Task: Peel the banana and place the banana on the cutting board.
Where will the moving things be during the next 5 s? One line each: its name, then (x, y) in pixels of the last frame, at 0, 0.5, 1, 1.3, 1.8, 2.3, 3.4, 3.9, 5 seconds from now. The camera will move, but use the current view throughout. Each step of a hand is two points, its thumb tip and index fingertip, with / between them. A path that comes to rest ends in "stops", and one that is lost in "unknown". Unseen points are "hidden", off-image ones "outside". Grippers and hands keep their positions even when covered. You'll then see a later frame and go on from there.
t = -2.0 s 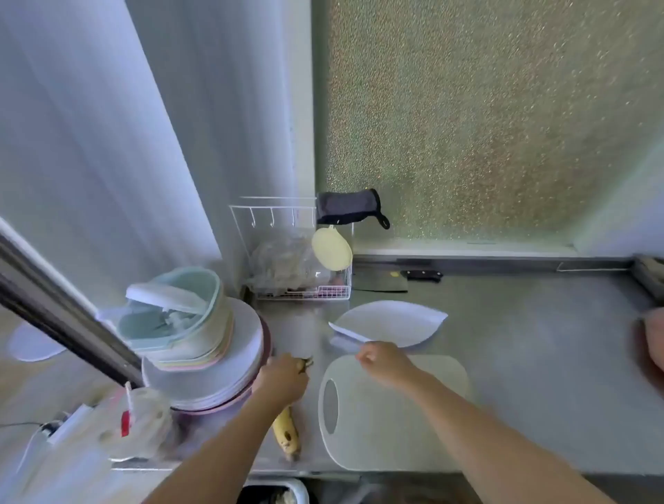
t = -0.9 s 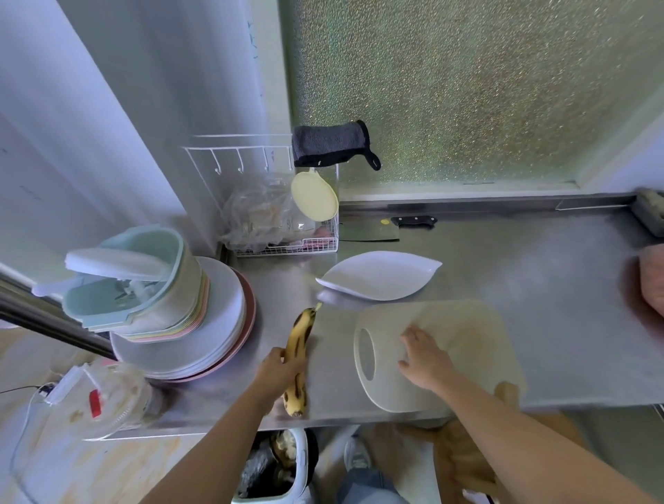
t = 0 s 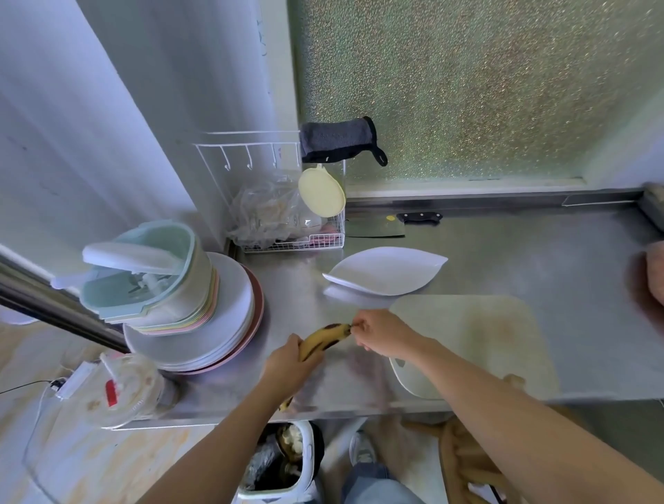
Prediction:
banana: (309, 347) (318, 353) (327, 331) (322, 321) (320, 324) (323, 329) (295, 307) (335, 318) (360, 297)
yellow spotted banana peel: hidden hidden hidden (321, 321) (320, 324) (323, 329) (316, 336) (344, 357) (357, 342)
left hand: (321, 348)/(303, 351) (329, 355)/(322, 361) (333, 336)/(332, 344) (327, 311)/(331, 325) (328, 324)/(323, 326) (334, 326)/(322, 323) (298, 305)/(299, 308) (332, 315)/(335, 314) (312, 342)/(318, 348)
right hand: (355, 329)/(356, 337) (360, 325)/(371, 332) (369, 310)/(379, 321) (372, 345)/(372, 350) (343, 292)/(346, 309) (351, 308)/(351, 311) (383, 367)/(382, 371) (334, 351)/(336, 340) (352, 327)/(350, 334)

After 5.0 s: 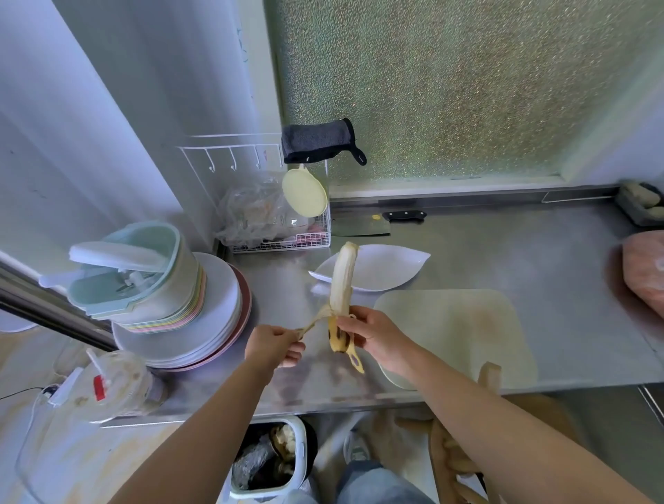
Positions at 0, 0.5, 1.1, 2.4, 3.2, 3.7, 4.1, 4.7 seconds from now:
banana: (341, 291) (341, 297) (353, 292) (341, 307) (371, 285) (371, 290) (372, 293) (384, 297)
yellow spotted banana peel: (339, 335) (341, 341) (339, 334) (330, 342) (332, 317) (340, 327) (339, 326) (306, 313)
left hand: (297, 336)/(302, 342) (335, 310)/(328, 328) (341, 323)/(329, 301) (329, 291)/(327, 310) (335, 293)/(325, 298) (332, 309)/(338, 323) (324, 313)/(335, 319) (313, 307)/(309, 303)
right hand: (334, 319)/(332, 327) (338, 330)/(326, 325) (336, 294)/(328, 303) (319, 317)/(327, 317) (370, 267)/(354, 280) (366, 272)/(358, 288) (369, 274)/(362, 292) (381, 271)/(369, 291)

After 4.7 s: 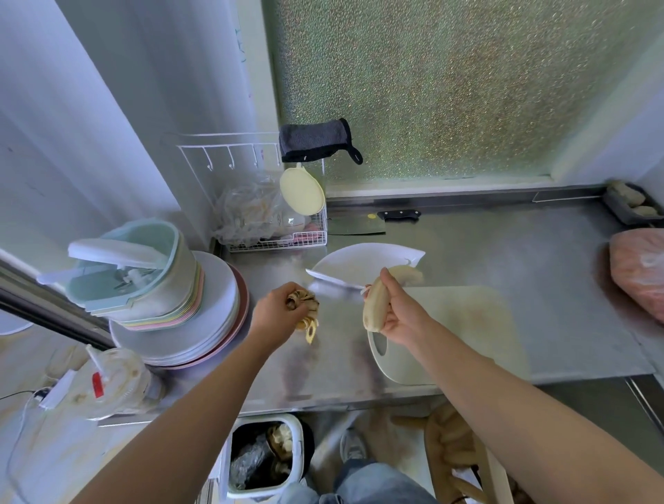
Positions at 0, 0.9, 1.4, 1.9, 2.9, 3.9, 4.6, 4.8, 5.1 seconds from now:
banana: (381, 293) (368, 303) (327, 316) (285, 314) (324, 321) (346, 311) (342, 342) (346, 347) (353, 344)
yellow spotted banana peel: (304, 310) (265, 324) stops
pale green cutting board: (448, 334) (448, 334) (445, 330) (403, 342) stops
left hand: (311, 303)/(307, 299) (371, 318)/(363, 315) (332, 332)/(332, 333) (290, 332)/(295, 331) (309, 307)/(319, 304) (329, 333)/(327, 327) (290, 286)/(295, 291) (271, 280)/(274, 281) (272, 286)/(275, 288)
right hand: (378, 267)/(366, 287) (360, 290)/(356, 306) (380, 333)/(382, 346) (326, 314)/(324, 323) (322, 294)/(317, 300) (346, 281)/(344, 295) (347, 291)/(326, 326) (348, 295)/(329, 330) (352, 294)/(334, 325)

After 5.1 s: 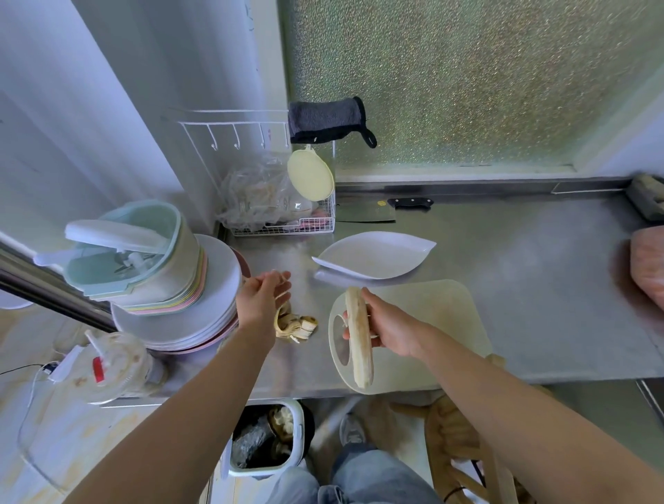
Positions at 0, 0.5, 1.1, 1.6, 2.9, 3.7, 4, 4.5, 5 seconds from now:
banana: (359, 337) (353, 327) (348, 320) (357, 339) (342, 330) (374, 288) (367, 292) (344, 290) (330, 298)
left hand: (277, 275)/(280, 277) (277, 313)/(277, 319) (340, 303)/(340, 301) (300, 280)/(302, 286) (312, 288)/(311, 288) (254, 298)/(254, 298) (271, 290)/(272, 286) (298, 301)/(296, 294) (301, 303)/(302, 305)
right hand: (360, 286)/(340, 317) (354, 279)/(336, 309) (350, 280)/(334, 297) (347, 306)/(333, 322) (337, 295)/(326, 308) (392, 272)/(386, 272) (384, 275)/(374, 275) (361, 269)/(350, 272) (346, 272)/(332, 279)

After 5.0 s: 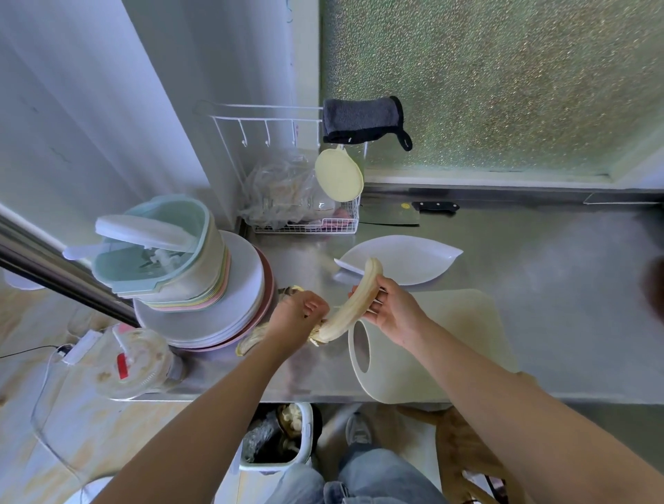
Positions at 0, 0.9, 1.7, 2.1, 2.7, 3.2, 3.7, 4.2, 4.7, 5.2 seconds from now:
banana: (355, 304) (358, 318) (362, 340) (386, 342) (375, 339) (371, 330) (370, 324) (363, 325) (375, 315) (391, 309)
pale green cutting board: (431, 345) (431, 345) (431, 345) (431, 345) (431, 345) (431, 345) (428, 346) (396, 348) (389, 346) (389, 346)
left hand: (326, 308)/(326, 310) (345, 318)/(346, 315) (312, 282)/(313, 286) (290, 282)/(291, 283) (272, 334)/(278, 328) (325, 330)/(315, 333) (382, 334)/(374, 329) (377, 330)/(372, 326) (372, 318)/(380, 327) (374, 328)/(368, 329)
right hand: (372, 278)/(358, 284) (370, 285)/(358, 295) (353, 304)/(350, 315) (377, 304)/(375, 318) (370, 302)/(367, 313) (379, 299)/(376, 306) (443, 295)/(445, 305) (446, 321)/(475, 318) (389, 308)/(374, 305) (391, 293)/(394, 288)

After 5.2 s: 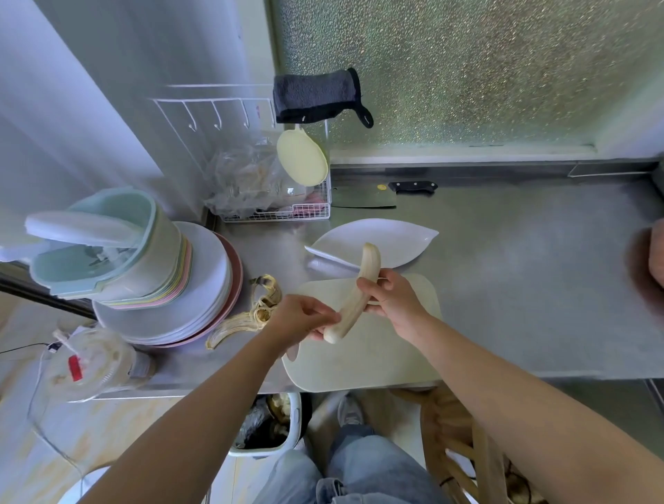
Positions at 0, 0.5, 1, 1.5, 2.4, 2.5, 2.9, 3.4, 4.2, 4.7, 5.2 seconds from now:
banana: (359, 296) (369, 286) (355, 277) (359, 270) (327, 275) (321, 278) (314, 277) (320, 289) (355, 264) (340, 288) (355, 345)
left hand: (339, 317)/(335, 318) (291, 294)/(299, 302) (328, 292)/(333, 293) (342, 307)/(344, 304) (299, 283)/(301, 294) (294, 282)/(294, 293) (307, 274)/(312, 291) (306, 272)/(314, 291) (286, 299)/(284, 299) (261, 298)/(258, 286) (338, 351)/(348, 320)
right hand: (357, 280)/(363, 275) (369, 271)/(372, 273) (358, 268)/(362, 269) (364, 261)/(369, 264) (334, 268)/(339, 272) (329, 272)/(334, 275) (317, 278)/(324, 278) (307, 303)/(306, 302) (340, 270)/(341, 272) (331, 306)/(331, 303) (375, 350)/(370, 340)

